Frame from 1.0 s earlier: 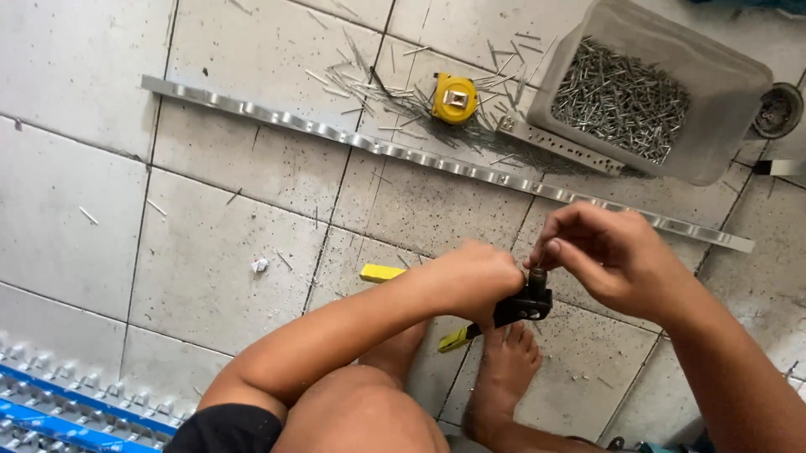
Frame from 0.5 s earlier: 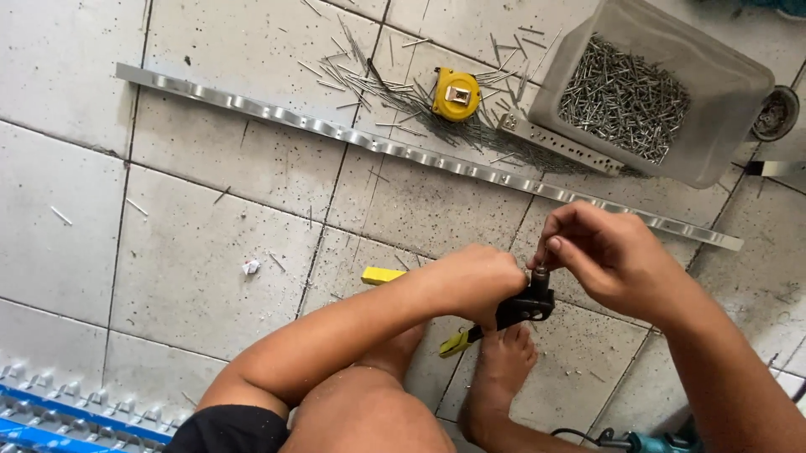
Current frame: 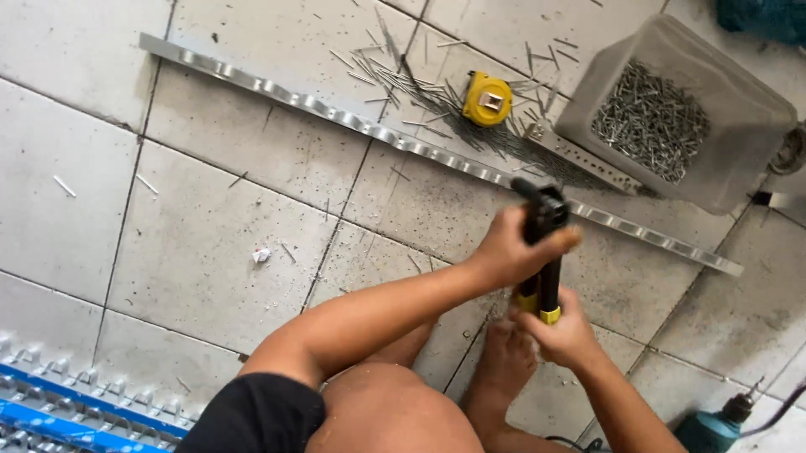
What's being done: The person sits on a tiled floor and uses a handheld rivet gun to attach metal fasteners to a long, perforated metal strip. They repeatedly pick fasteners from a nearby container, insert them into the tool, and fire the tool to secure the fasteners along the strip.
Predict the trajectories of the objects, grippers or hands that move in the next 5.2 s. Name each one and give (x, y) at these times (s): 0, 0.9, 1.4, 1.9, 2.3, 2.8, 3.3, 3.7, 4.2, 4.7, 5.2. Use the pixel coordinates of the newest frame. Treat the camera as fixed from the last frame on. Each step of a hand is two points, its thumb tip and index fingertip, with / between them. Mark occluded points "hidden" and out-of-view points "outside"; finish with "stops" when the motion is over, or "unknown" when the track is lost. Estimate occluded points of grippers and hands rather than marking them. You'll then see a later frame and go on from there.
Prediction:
black rivet gun with yellow grips: (543, 258) (549, 241) (541, 242) (538, 254) (534, 265) (544, 263) (547, 265) (480, 238) (494, 280) (517, 300) (522, 300)
small silver rivet: hidden hidden hidden hidden hidden hidden hidden hidden (663, 115) (570, 258) (571, 251)
left hand: (573, 236)/(552, 243) (468, 212)/(472, 187) (519, 227)/(516, 204) (523, 186)/(542, 220) (523, 191)/(543, 224) (517, 186)/(543, 221) (551, 223)/(550, 233) (487, 264)/(481, 220) (482, 316)/(479, 271) (490, 316)/(502, 286) (495, 316)/(511, 283)
right hand: (498, 316)/(516, 299) (551, 290)/(558, 284) (541, 286)/(550, 284) (515, 303)/(532, 299) (515, 310)/(533, 303) (526, 313)/(540, 310) (552, 330)/(560, 326) (647, 160)/(635, 144) (664, 129)/(662, 118) (577, 247)/(571, 240) (580, 247)/(572, 239)

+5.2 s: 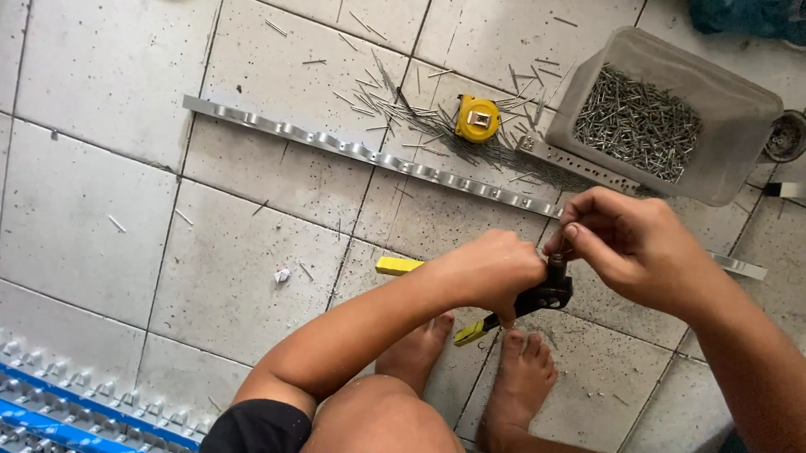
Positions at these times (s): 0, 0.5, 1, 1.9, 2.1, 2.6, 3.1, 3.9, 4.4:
black rivet gun with yellow grips: (526, 299) (520, 243) (532, 244) (524, 218) (533, 224) (524, 227) (518, 232) (510, 213) (482, 258)
left hand: (501, 317)/(514, 284) (539, 193)/(528, 211) (530, 192)/(529, 215) (506, 159)/(528, 186) (493, 169)/(522, 198) (479, 166)/(519, 190) (475, 175)/(513, 195) (517, 237)/(511, 206) (485, 295)/(480, 260)
right hand: (567, 242)/(559, 235) (496, 316)/(503, 288) (540, 309)/(547, 297) (526, 278)/(538, 269) (549, 287)/(554, 279) (535, 287)/(543, 279) (524, 288)/(538, 268) (642, 202)/(631, 198) (633, 110)/(635, 102)

